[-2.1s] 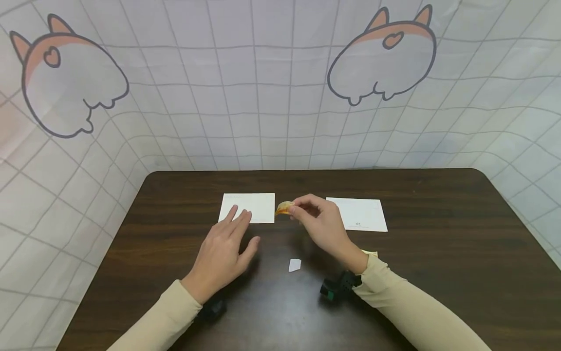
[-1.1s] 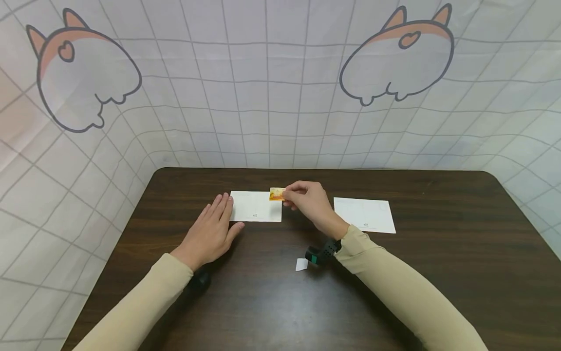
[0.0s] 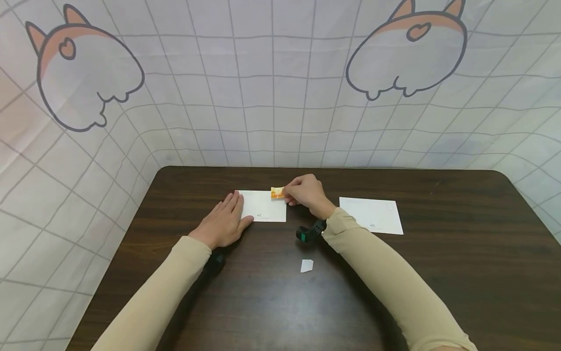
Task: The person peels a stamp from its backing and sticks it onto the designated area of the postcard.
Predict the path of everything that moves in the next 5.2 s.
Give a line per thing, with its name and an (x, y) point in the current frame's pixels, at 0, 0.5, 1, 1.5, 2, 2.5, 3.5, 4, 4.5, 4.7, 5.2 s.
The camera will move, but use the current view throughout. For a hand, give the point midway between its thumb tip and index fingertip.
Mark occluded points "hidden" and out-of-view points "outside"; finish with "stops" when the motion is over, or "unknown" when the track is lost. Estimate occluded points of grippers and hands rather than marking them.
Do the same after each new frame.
right hand: (283, 192) (283, 193) (283, 194) (284, 193) (283, 196) (286, 190) (271, 204) unknown

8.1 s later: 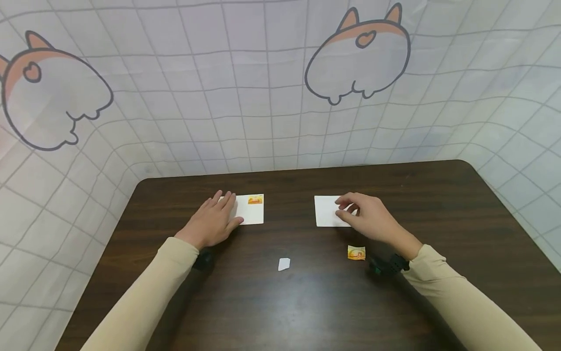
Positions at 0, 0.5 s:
left hand: (238, 206) (255, 206)
right hand: (334, 208) (350, 233)

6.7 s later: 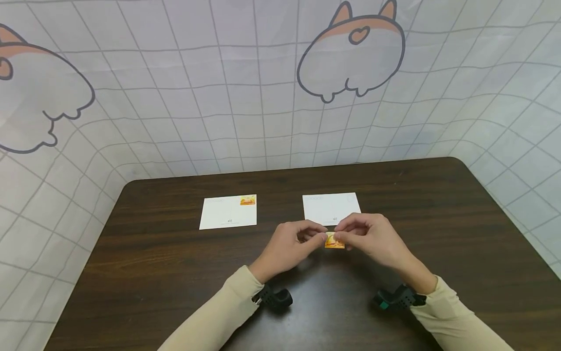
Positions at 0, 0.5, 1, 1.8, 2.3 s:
orange and yellow stamp: (334, 241) (329, 245) (323, 241) (323, 242) (321, 236)

